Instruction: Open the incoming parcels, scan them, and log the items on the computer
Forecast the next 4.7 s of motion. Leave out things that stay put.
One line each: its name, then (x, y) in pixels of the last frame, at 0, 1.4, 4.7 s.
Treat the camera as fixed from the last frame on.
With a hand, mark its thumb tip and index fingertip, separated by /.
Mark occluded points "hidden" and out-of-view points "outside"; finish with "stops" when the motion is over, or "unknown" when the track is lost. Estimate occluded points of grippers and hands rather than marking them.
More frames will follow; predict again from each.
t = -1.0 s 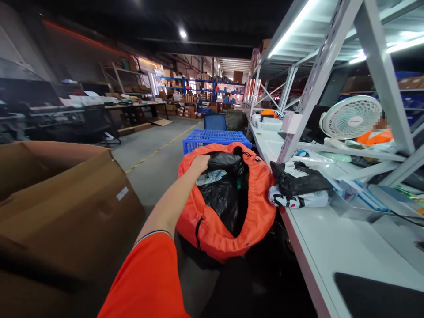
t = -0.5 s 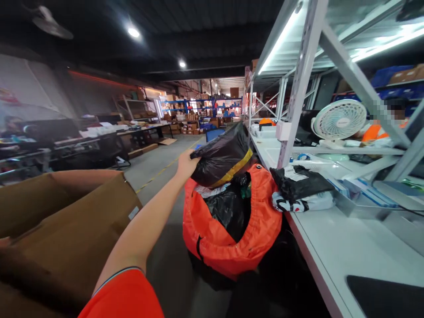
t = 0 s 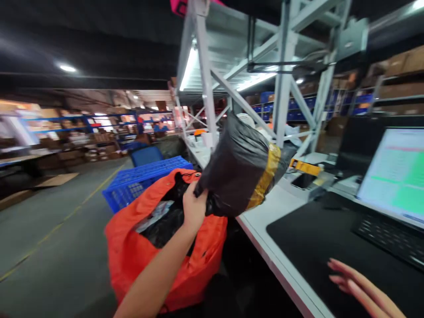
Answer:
black parcel with yellow tape: (244, 168) (302, 253) (256, 203)
large black plastic mailer: (166, 228) (166, 228) (340, 271)
left hand: (208, 190)/(207, 186) outside/(312, 310) outside

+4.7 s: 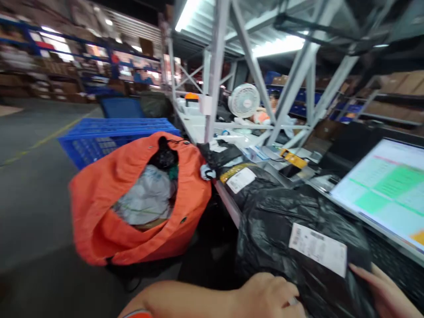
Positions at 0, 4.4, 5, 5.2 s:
large black plastic mailer: (301, 247) (367, 249) (347, 240) (343, 240)
left hand: outside/(294, 308) (421, 204)/(402, 207) (364, 182)/(364, 174) (407, 199)/(385, 183)

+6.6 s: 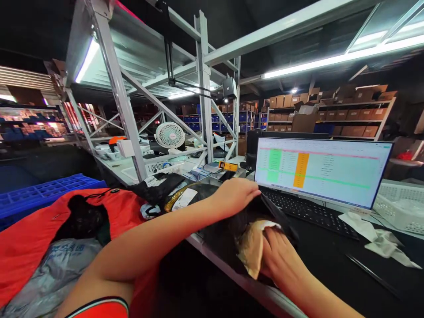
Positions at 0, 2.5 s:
large black plastic mailer: (238, 225) (230, 217)
cream-white product pouch: (255, 246) (404, 262)
left hand: (257, 191)/(249, 199) (275, 248)/(277, 236)
right hand: (255, 254)/(254, 238) outside

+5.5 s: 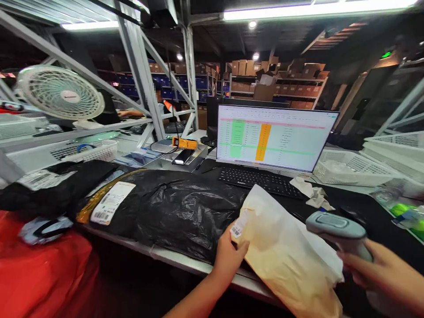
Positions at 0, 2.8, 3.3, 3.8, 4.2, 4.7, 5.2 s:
cream-white product pouch: (288, 256) (282, 245) (286, 254) (282, 246) (278, 245) (276, 249) (275, 247)
gray handheld barcode scanner: hidden (357, 240) (313, 254) (276, 266) (281, 267) (292, 265) (268, 277)
left hand: (249, 238)/(244, 222) (234, 225)/(227, 242) (234, 250)/(232, 250) (234, 259)/(226, 244) (229, 241)/(222, 243) (215, 258)/(211, 256) (224, 273)/(230, 253)

